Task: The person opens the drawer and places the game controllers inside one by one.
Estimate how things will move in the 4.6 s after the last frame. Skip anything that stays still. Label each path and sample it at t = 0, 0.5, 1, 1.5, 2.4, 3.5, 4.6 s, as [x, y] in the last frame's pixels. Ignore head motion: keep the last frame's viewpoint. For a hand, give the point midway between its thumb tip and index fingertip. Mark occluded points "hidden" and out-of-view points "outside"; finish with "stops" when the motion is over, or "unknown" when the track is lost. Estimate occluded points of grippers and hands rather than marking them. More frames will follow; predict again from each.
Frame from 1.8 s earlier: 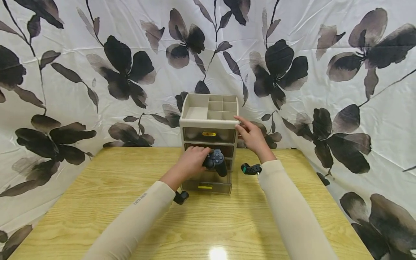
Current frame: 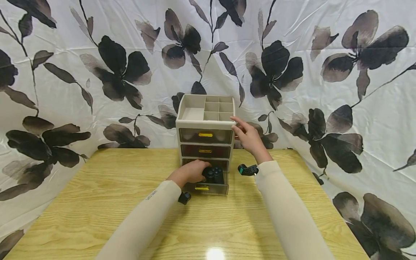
black game controller: [212, 174] [210, 176] [209, 177] [196, 178] stops
left hand: [203, 172] [203, 171] [203, 167] [200, 175] [189, 184] [189, 186] [190, 180]

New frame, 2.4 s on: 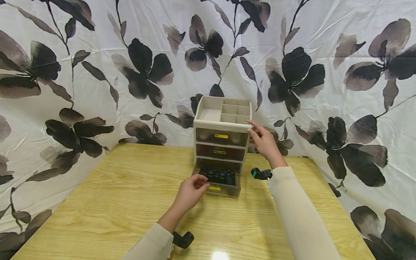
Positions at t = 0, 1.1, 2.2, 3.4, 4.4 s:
translucent drawer with yellow handle: [216, 185] [215, 185] [215, 182] [218, 170] [219, 165]
left hand: [203, 182] [202, 184] [204, 179] [207, 167] [208, 162]

